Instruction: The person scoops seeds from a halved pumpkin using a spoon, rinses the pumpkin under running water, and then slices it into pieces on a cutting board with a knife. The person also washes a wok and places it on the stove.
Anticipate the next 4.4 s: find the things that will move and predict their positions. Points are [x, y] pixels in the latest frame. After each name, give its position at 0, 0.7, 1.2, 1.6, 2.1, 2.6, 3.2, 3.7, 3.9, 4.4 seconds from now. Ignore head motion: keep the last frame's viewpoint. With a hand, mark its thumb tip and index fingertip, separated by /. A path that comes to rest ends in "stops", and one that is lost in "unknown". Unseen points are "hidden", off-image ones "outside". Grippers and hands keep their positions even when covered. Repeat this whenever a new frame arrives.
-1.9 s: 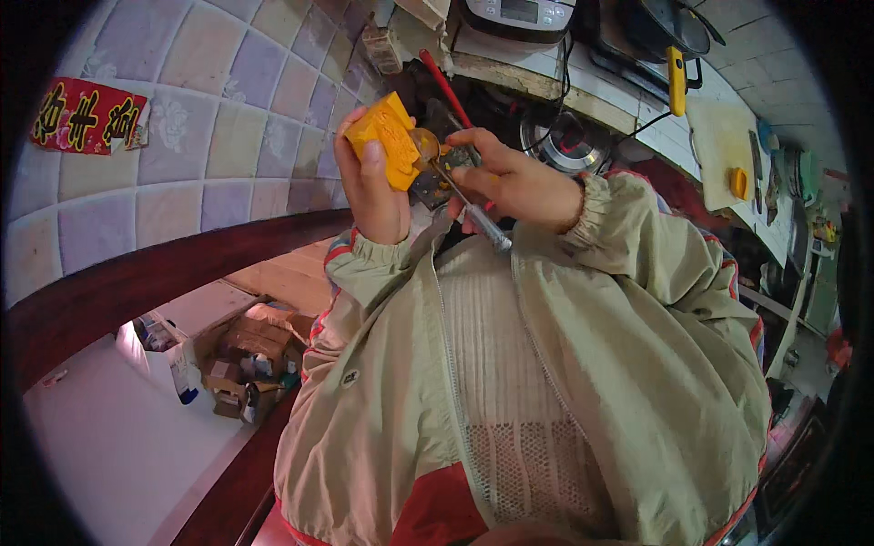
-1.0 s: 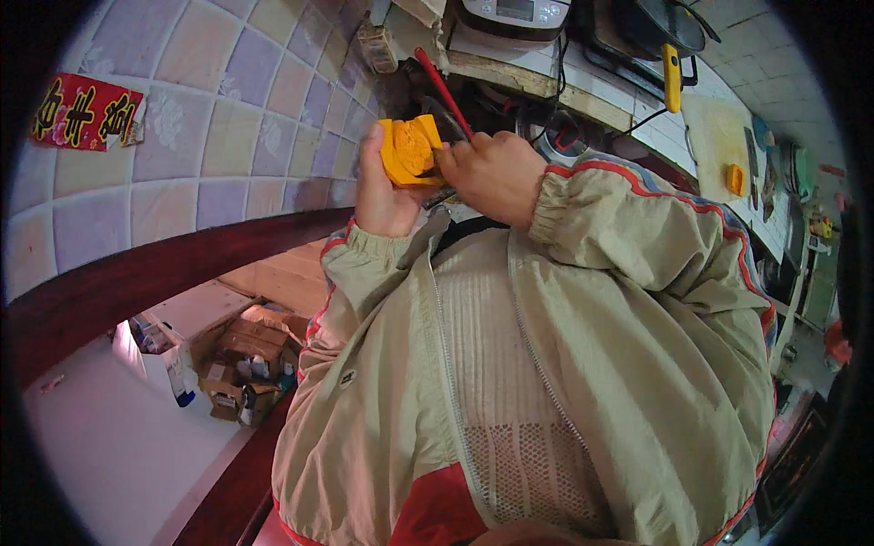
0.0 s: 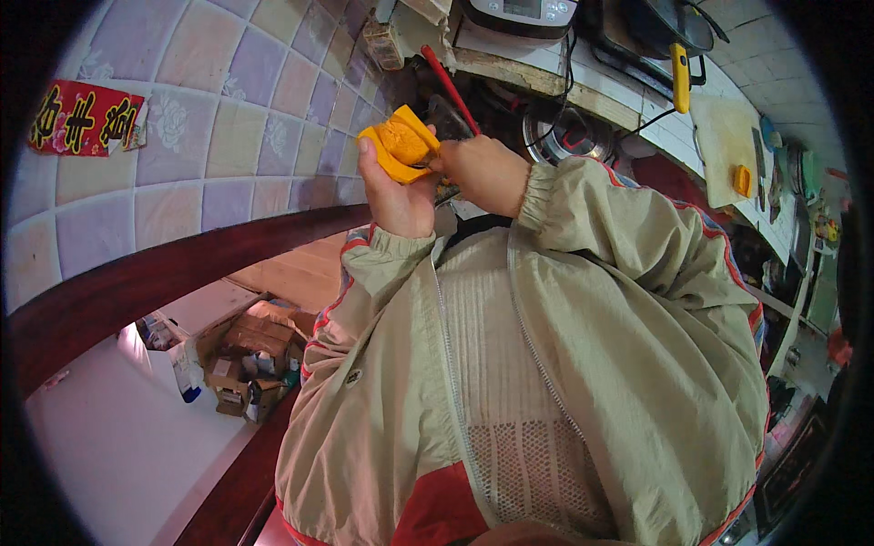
larger peeled pumpkin half: [399, 145] [377, 134] [398, 141] [402, 144] [397, 143] [388, 139] [377, 133] [383, 129] [377, 134] [366, 141]
metal spoon: [427, 162] [422, 133] [417, 110] [415, 162] [407, 151] hidden hidden hidden hidden [391, 138]
clump of pumpkin pulp: [402, 139] [380, 130] [387, 108] [402, 107] [392, 107] [376, 103] [359, 98] [361, 97] [360, 99] [380, 102]
left hand: [359, 142]/[398, 121] [346, 147]/[361, 119] [354, 141]/[391, 113] [359, 141]/[407, 117] [360, 139]/[398, 118] [348, 148]/[384, 117] [352, 143]/[367, 118] [372, 134]/[374, 116] [359, 142]/[354, 101] [408, 150]/[335, 112]
right hand: [455, 183]/[441, 172] [424, 165]/[415, 157] [431, 118]/[444, 119] [454, 177]/[437, 164] [432, 173]/[417, 160] [412, 167]/[406, 152] [393, 157]/[393, 141] [418, 138]/[397, 130] [427, 149]/[405, 135] [403, 151]/[406, 140]

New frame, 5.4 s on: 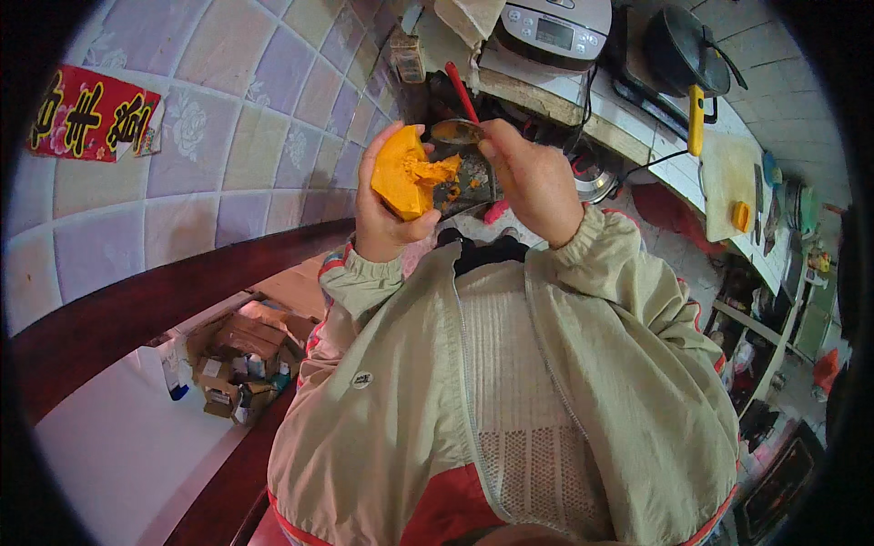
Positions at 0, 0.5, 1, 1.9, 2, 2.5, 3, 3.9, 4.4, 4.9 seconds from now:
larger peeled pumpkin half: [403, 173] [417, 174] [426, 179] [440, 192] [437, 193] [416, 132] [426, 142] [427, 157] [432, 170] [432, 179]
metal spoon: [462, 132] [452, 149] [452, 159] [457, 172] [459, 177] [476, 88] [451, 136] [466, 157] [443, 201] [438, 196]
left hand: [441, 213]/[397, 125] [459, 219]/[407, 119] [462, 219]/[415, 124] [462, 241]/[444, 133] [457, 242]/[448, 134] [415, 147]/[407, 84] [452, 179]/[413, 91] [439, 198]/[423, 96] [451, 228]/[438, 107] [447, 231]/[438, 122]
right hand: [486, 152]/[488, 137] [493, 180]/[478, 153] [483, 173]/[474, 155] [503, 186]/[484, 166] [501, 189]/[485, 173] [490, 106]/[491, 91] [470, 156]/[473, 139] [474, 161]/[479, 187] [456, 203]/[497, 223] [442, 196]/[487, 220]

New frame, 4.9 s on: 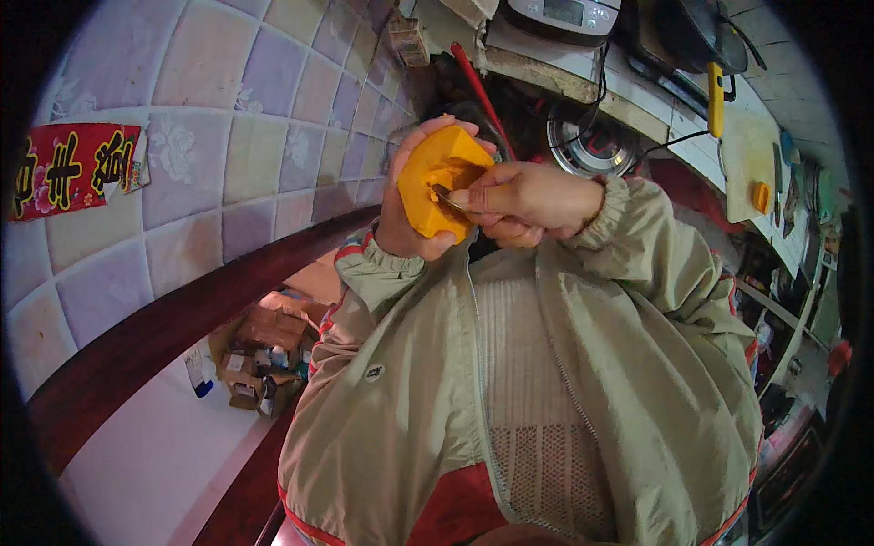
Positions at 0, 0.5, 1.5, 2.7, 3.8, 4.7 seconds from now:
larger peeled pumpkin half: [441, 182] [431, 177] [397, 170] [378, 169] [529, 228] [547, 287]
metal spoon: [449, 198] [445, 206] [423, 191] [423, 173] [635, 274] [557, 294]
clump of pumpkin pulp: hidden hidden hidden hidden [596, 230] [519, 194]
left hand: [460, 238]/[444, 117] [453, 234]/[433, 112] [413, 209]/[383, 123] [372, 191]/[376, 136] [523, 229]/[532, 209] [512, 206]/[513, 196]
right hand: [454, 198]/[503, 222] [446, 203]/[502, 221] [420, 192]/[448, 212] [423, 171]/[441, 183] [623, 282]/[621, 281] [555, 285]/[551, 283]

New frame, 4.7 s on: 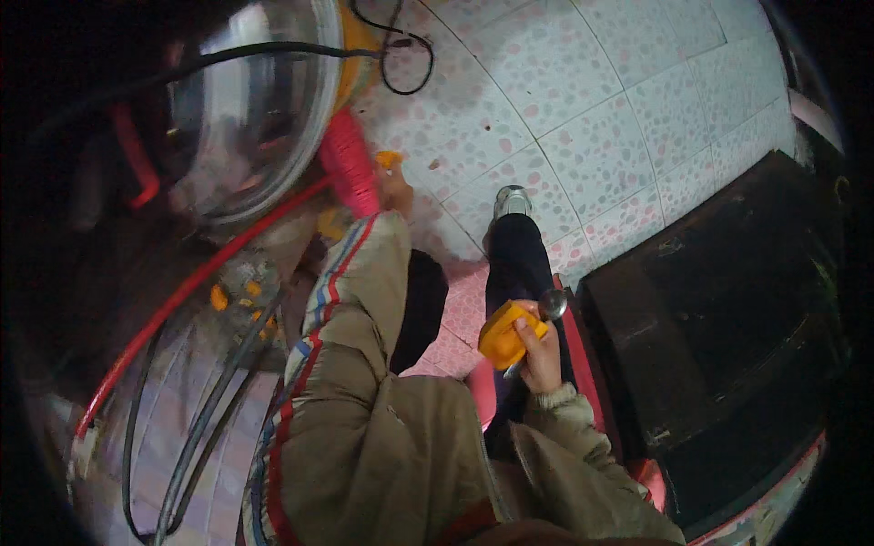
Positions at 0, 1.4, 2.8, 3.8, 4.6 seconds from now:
larger peeled pumpkin half: [509, 334] outside outside hidden hidden
metal spoon: [538, 328] outside outside hidden hidden
dark long-handled dustpan: [243, 307] [201, 408] [217, 420] [239, 331] hidden
left hand: [405, 176]/[392, 164] [169, 460]/[180, 448] [100, 435]/[99, 414] [173, 443]/[171, 455] unknown
right hand: [519, 320]/[517, 306] outside outside unknown

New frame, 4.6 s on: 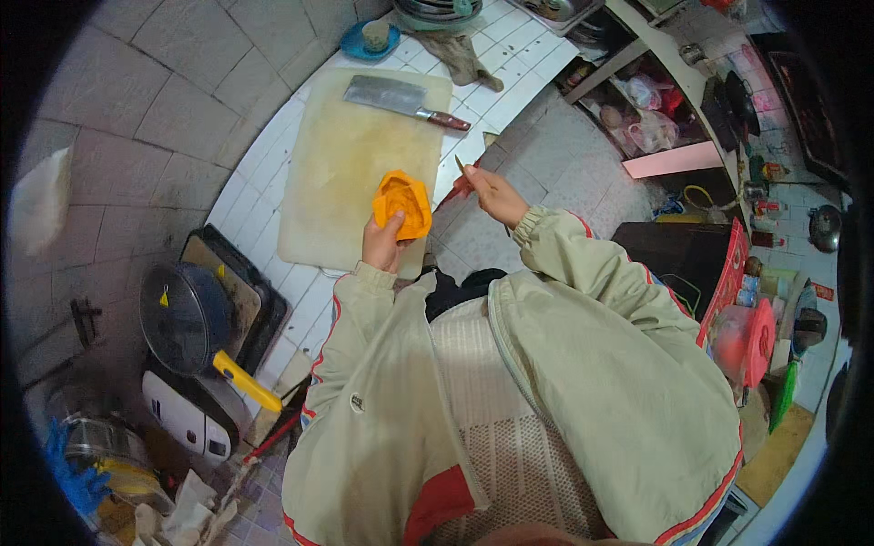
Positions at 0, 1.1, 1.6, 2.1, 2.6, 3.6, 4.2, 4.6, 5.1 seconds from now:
larger peeled pumpkin half: [402, 205] [529, 70] [532, 45] [550, 51] [564, 67] [543, 52] [565, 89] [542, 159] [466, 212]
metal spoon: [471, 177] outside outside [542, 8] [518, 3] hidden hidden hidden hidden
left hand: [402, 212]/[401, 200] [530, 69]/[520, 65] [534, 43]/[524, 43] [555, 50]/[542, 50] [568, 65]/[555, 67] [549, 52]/[535, 51] [572, 88]/[555, 91] [545, 156]/[533, 157] [477, 229]/[463, 218]
right hand: [464, 174]/[460, 188] outside outside outside [507, 4]/[505, 5] outside unknown

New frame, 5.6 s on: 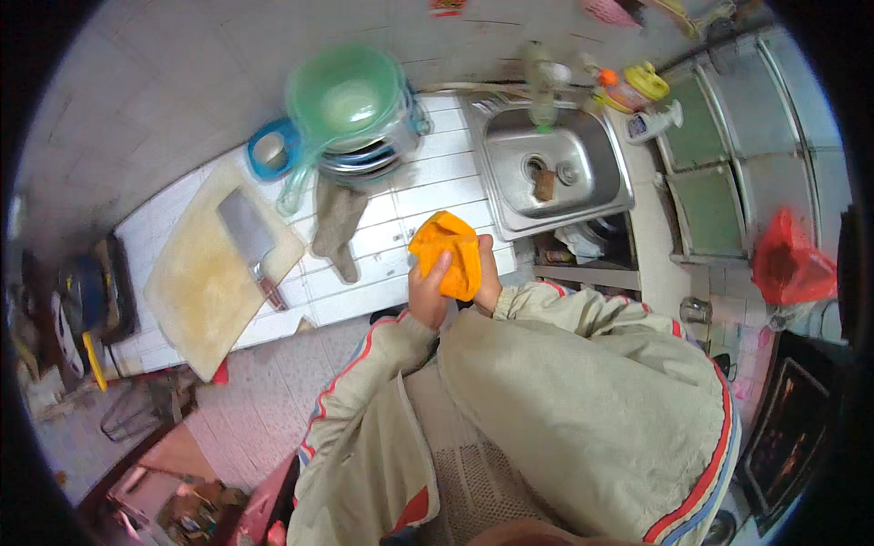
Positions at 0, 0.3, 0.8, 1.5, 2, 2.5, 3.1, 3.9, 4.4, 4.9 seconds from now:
larger peeled pumpkin half: [442, 246] [501, 179] [498, 173] [511, 162] [512, 184] [505, 166] [498, 173] [526, 186] [586, 188] [379, 292]
smaller peeled pumpkin half: [464, 273] [529, 173] [523, 165] [543, 153] [531, 160] [534, 157] [539, 164] [535, 166] [576, 174] [365, 288]
left hand: [440, 253]/[445, 240] [501, 176]/[500, 174] [506, 175]/[498, 172] [525, 169]/[512, 153] [508, 155]/[512, 160] [519, 166]/[505, 154] [499, 171]/[487, 160] [528, 177]/[529, 177] [568, 178]/[586, 180] [365, 294]/[375, 275]
right hand: [446, 248]/[457, 239] [555, 179]/[557, 168] [528, 87]/[535, 75] [529, 154]/[520, 156] [517, 168]/[517, 164] [520, 160]/[514, 159] [547, 159]/[538, 166] [550, 145]/[547, 130] [556, 87]/[545, 69] [535, 201]/[532, 182]

